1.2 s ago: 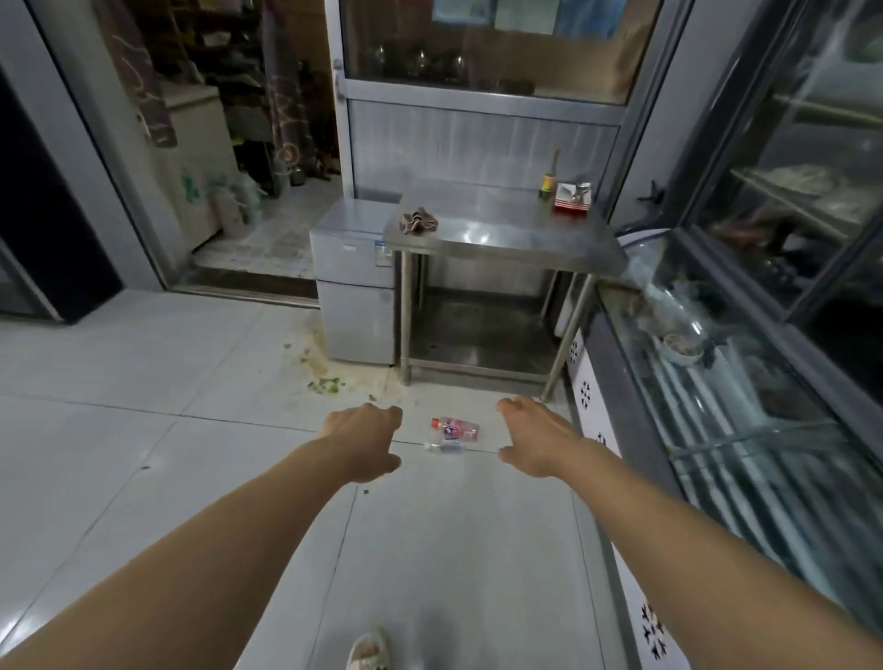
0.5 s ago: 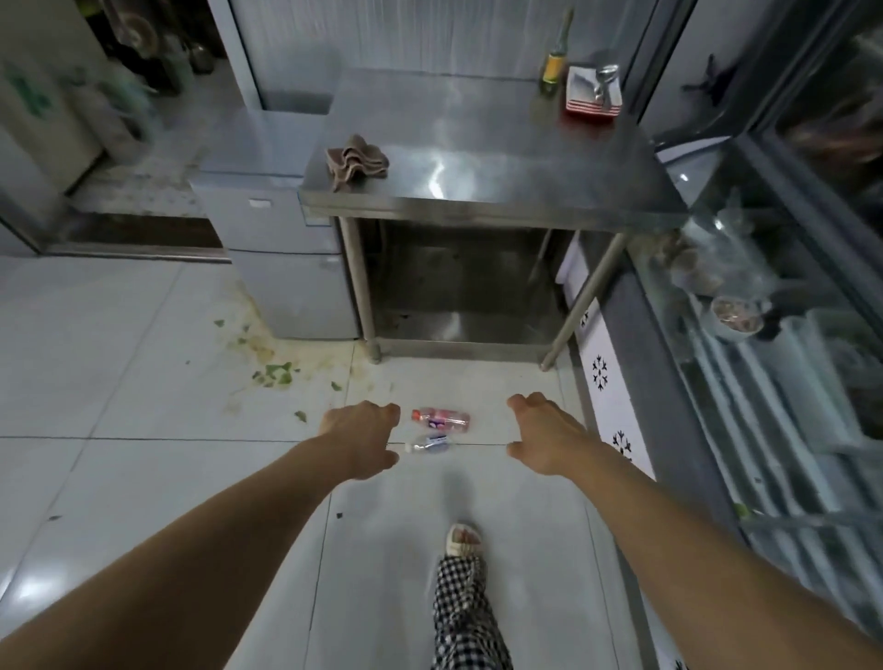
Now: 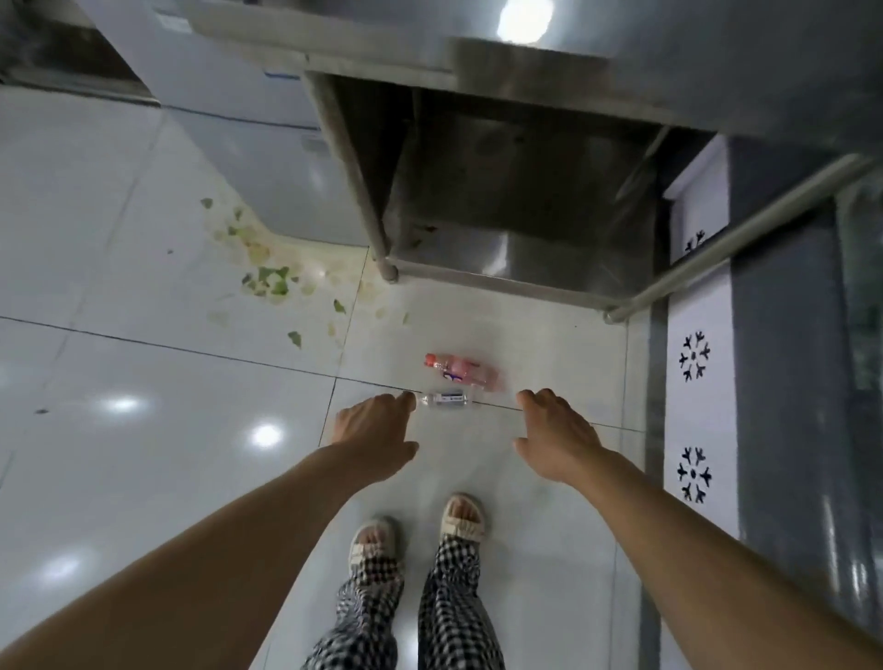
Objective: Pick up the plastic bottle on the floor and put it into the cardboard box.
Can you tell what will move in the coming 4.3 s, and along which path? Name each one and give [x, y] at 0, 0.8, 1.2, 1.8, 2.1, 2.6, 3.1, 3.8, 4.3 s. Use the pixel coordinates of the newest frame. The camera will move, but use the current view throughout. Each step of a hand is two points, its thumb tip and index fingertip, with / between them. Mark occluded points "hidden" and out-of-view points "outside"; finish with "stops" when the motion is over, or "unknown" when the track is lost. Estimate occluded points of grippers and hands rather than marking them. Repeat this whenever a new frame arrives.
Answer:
pink plastic bottle with red cap: [465, 370] [462, 370] [462, 370] [488, 355] [543, 334] [806, 486] outside hidden hidden
small clear bottle with blue-white label: [444, 399] [448, 399] [446, 403] [438, 382] [446, 355] [555, 436] outside hidden hidden
left hand: [419, 432]/[412, 395] [441, 403]/[438, 373] [437, 409]/[435, 384] [423, 386]/[422, 357] [424, 367]/[430, 323] [517, 477]/[546, 412] outside unknown
right hand: [514, 432]/[521, 393] [479, 384]/[485, 363] [472, 387]/[481, 364] [500, 374]/[517, 350] [561, 365]/[592, 332] [829, 599]/outside unknown

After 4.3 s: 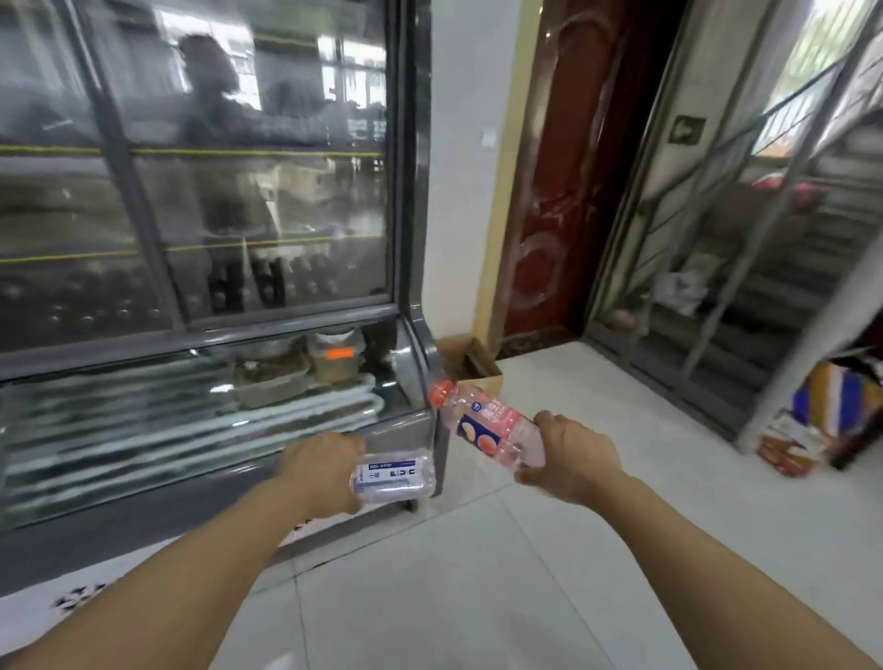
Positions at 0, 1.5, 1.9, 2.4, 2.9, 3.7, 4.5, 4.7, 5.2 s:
pink plastic bottle with red cap: [490, 427] [743, 288] [709, 268] [648, 239] [589, 230] [508, 256] [474, 316] [468, 338] [462, 374]
small clear bottle with blue-white label: [385, 475] [688, 303] [666, 286] [616, 257] [573, 250] [513, 276] [491, 325] [482, 347] [475, 383]
left hand: [360, 496]/[362, 458] [682, 311]/[675, 298] [665, 292]/[655, 283] [617, 262]/[604, 255] [578, 253]/[562, 247] [520, 278]/[506, 279] [498, 324]/[490, 330] [489, 346]/[483, 353] [481, 384]/[472, 390]
right hand: [512, 466]/[534, 425] [757, 306]/[768, 291] [724, 280]/[727, 268] [661, 249]/[662, 239] [601, 236]/[598, 228] [519, 259]/[512, 251] [482, 312]/[471, 312] [476, 334]/[465, 333] [469, 368]/[455, 369]

